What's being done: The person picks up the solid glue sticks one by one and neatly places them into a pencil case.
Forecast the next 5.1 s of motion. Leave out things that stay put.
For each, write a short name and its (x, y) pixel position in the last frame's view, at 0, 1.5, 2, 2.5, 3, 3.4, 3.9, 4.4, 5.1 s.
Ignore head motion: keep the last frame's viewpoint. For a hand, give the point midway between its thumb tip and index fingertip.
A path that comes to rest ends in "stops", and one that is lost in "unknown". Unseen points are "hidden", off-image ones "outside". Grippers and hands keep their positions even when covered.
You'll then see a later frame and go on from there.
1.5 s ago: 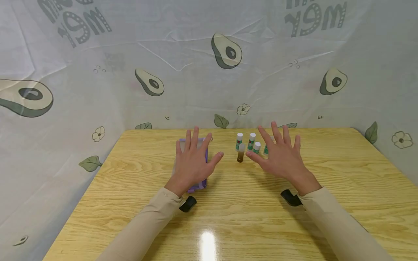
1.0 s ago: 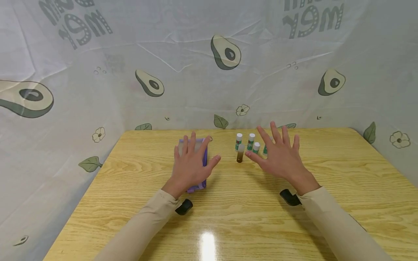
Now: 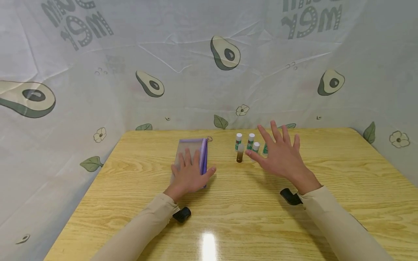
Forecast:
green glue stick with white cap: (266, 149) (266, 149) (266, 149) (267, 146) (267, 146) (267, 146) (271, 139) (270, 122) (250, 108)
left hand: (210, 158) (192, 156) unknown
right hand: (257, 139) (275, 128) (280, 133) (273, 141) (272, 144) (272, 144) (275, 137) (275, 120) (254, 106)

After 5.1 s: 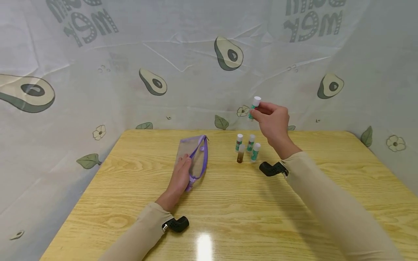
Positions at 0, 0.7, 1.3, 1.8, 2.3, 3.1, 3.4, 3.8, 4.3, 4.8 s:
green glue stick with white cap: (254, 108) (222, 115) (205, 117) (203, 120) (206, 133) (206, 149) (206, 150) (205, 152) (194, 157) (194, 157)
right hand: (256, 106) (225, 113) (208, 115) (206, 119) (209, 131) (209, 147) (209, 148) (208, 150) (207, 152) (209, 147)

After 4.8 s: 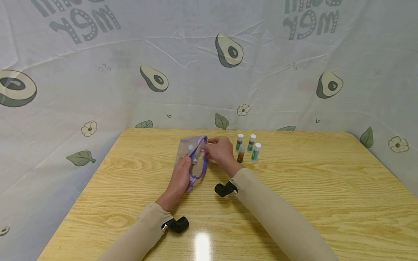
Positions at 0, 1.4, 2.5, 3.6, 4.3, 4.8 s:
right hand: (208, 144) (229, 119) (273, 113) (269, 128) (262, 142) (259, 147)

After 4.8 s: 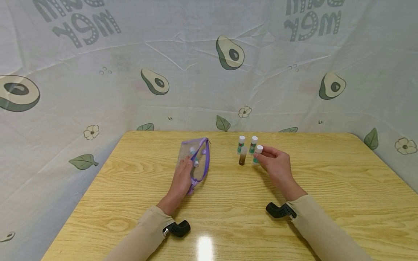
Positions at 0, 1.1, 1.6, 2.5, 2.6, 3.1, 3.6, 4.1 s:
green glue stick with white cap: (257, 154) (260, 144) (262, 131) (251, 122) (249, 122) (241, 119) (230, 118) (221, 118)
right hand: (261, 150) (264, 141) (266, 128) (255, 117) (254, 117) (245, 115) (234, 114) (226, 114)

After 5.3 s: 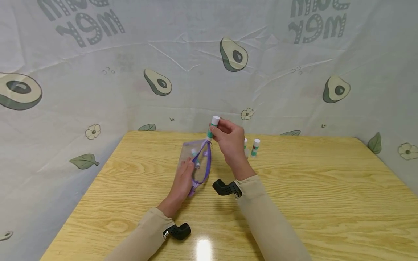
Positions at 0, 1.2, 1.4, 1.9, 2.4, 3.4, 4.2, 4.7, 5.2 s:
green glue stick with white cap: (212, 128) (210, 139) (210, 142) (209, 150) (209, 151) (209, 154) (200, 159) stops
right hand: (216, 124) (214, 135) (213, 138) (213, 145) (212, 147) (213, 149) (213, 144) (214, 130) (215, 119)

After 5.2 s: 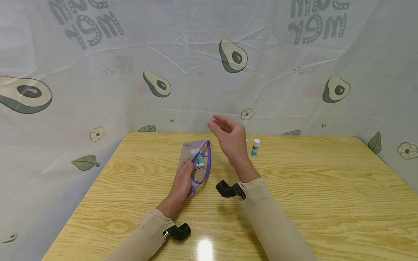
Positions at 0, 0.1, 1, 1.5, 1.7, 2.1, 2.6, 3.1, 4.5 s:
right hand: (215, 120) (215, 120) (226, 113) (244, 107) (249, 107) (261, 109) (273, 111) (272, 117) (259, 135)

